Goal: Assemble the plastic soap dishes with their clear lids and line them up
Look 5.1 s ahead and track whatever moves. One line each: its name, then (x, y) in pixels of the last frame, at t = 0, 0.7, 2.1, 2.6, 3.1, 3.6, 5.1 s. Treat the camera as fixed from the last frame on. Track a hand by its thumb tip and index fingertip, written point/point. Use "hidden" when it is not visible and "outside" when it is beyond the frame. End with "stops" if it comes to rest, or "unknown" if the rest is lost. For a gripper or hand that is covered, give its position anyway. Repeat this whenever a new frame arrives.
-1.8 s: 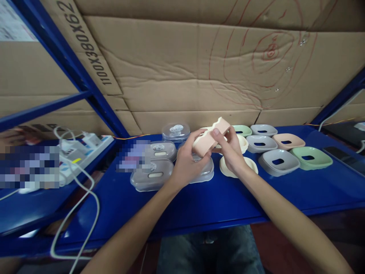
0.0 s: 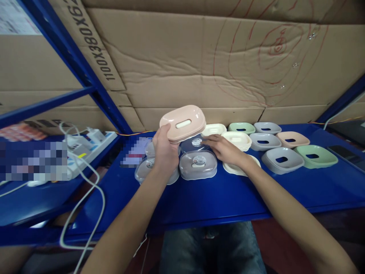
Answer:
peach soap dish: (183, 124) (202, 134) (193, 130) (196, 132) (205, 140) stops
clear lid with sticker: (195, 143) hidden (236, 123) (239, 120) (207, 135) stops
left hand: (171, 123)/(171, 118) (191, 131)/(191, 127) (182, 126)/(184, 124) (185, 129)/(186, 125) (186, 125)/(201, 128) (196, 126)/(201, 128) (196, 128)/(197, 128)
right hand: (211, 146)/(199, 145) (207, 152)/(198, 143) (232, 133)/(239, 117) (233, 127)/(241, 112) (210, 153)/(207, 124) (210, 155)/(205, 125) (208, 155)/(204, 126)

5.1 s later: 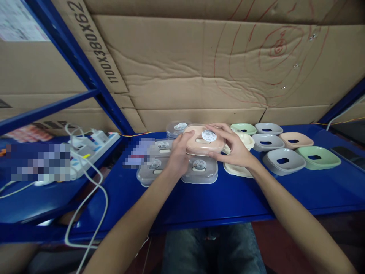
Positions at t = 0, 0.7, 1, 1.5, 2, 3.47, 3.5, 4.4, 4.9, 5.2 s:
peach soap dish: (204, 141) (207, 134) (210, 135) (194, 147) stops
clear lid with sticker: (205, 137) (208, 133) (211, 133) (197, 144) stops
cream soap dish tray: (239, 168) (239, 168) (239, 168) (239, 168) (239, 168) (239, 167) (238, 166) (209, 142) (206, 140) (191, 144)
gray soap dish: (284, 161) (284, 161) (284, 161) (284, 161) (284, 161) (284, 161) (284, 161) (284, 162) (252, 139) (214, 133)
left hand: (197, 130)/(198, 129) (200, 129)/(199, 128) (198, 131)/(196, 125) (211, 151)/(209, 144) (211, 152)/(207, 148) (213, 149)/(209, 148) (214, 149)/(210, 148) (207, 138)/(210, 132) (202, 132)/(210, 130) (197, 128)/(210, 128)
right hand: (209, 156)/(205, 127) (220, 127)/(215, 127) (217, 129)/(220, 124) (205, 137)/(205, 140) (211, 131)/(202, 138) (244, 178)/(239, 174) (244, 178)/(239, 174) (274, 172)/(273, 161) (238, 156)/(241, 135) (203, 150)/(202, 132)

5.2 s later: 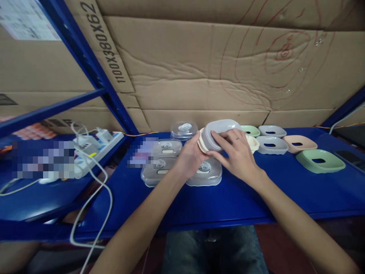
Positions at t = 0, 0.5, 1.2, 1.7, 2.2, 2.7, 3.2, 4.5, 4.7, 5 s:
gray soap dish: (221, 134) (214, 136) (215, 139) (214, 138) (207, 133) (212, 137) (217, 145) (217, 143) stops
clear lid with sticker: (245, 142) (245, 142) (245, 142) (240, 139) (237, 138) (235, 119) (219, 140) stops
left hand: (202, 129)/(216, 129) (208, 129)/(210, 136) (215, 137)/(211, 138) (211, 137)/(205, 127) (199, 128)/(201, 126) (197, 127)/(206, 127) (197, 122)/(212, 130) (208, 133)/(211, 133) (209, 134)/(209, 132) (212, 137)/(209, 131)
right hand: (209, 151)/(208, 132) (205, 155)/(200, 137) (207, 156)/(200, 144) (227, 133)/(226, 123) (228, 139)/(233, 129) (245, 125)/(240, 115) (223, 152)/(221, 135) (226, 139)/(225, 130) (225, 138)/(226, 129) (225, 134)/(222, 129)

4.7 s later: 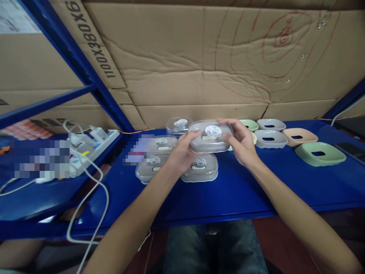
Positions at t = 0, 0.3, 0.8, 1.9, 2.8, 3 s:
gray soap dish: (210, 139) (211, 136) (212, 137) (236, 163) stops
clear lid with sticker: (210, 134) (212, 134) (212, 136) (237, 159) stops
left hand: (203, 130)/(204, 127) (206, 132)/(204, 126) (208, 131)/(204, 128) (214, 152)/(216, 149) stops
right hand: (220, 133)/(220, 123) (219, 129)/(218, 124) (219, 133)/(219, 127) (237, 154)/(241, 148) (227, 125)/(233, 123) (228, 134)/(232, 127)

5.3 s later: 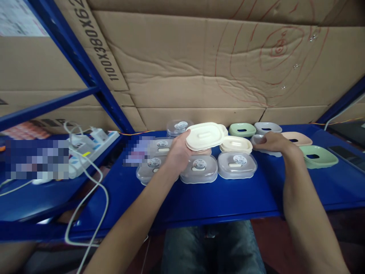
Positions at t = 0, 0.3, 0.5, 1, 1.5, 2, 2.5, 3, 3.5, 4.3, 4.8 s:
cream soap dish tray: (204, 136) (204, 137) (206, 137) (197, 142) hidden hidden hidden hidden hidden hidden hidden
gray soap dish: hidden (263, 139) (261, 117) (211, 136) (209, 139) (210, 139) (211, 140) (213, 140) (216, 134) (173, 118) (165, 118)
left hand: (192, 129)/(200, 128) (192, 129)/(200, 129) (193, 130)/(203, 128) (200, 132)/(210, 130) (209, 133)/(206, 132) (207, 136)/(202, 131) (209, 135)/(204, 132) (209, 134)/(207, 132) (208, 134)/(207, 129) (160, 118)/(166, 113) (153, 118)/(159, 112)

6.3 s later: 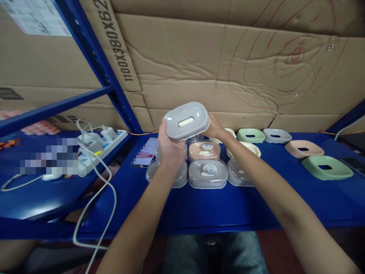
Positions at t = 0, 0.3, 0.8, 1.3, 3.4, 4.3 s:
gray soap dish: (185, 122) (197, 126) (219, 142) (224, 140) hidden (237, 147)
clear lid with sticker: hidden (229, 104) (221, 138) (225, 139) hidden (238, 144)
stack of cream trays: (248, 150) (248, 150) (248, 150) hidden (269, 152) (269, 152)
left hand: (164, 118)/(173, 111) (179, 120)/(187, 116) (210, 127)/(217, 129) (220, 136)/(216, 133) unknown
right hand: (191, 132)/(189, 118) (221, 109)/(225, 98) (214, 156)/(214, 129) (229, 138)/(226, 125) (260, 154)/(263, 153) (260, 154)/(263, 153)

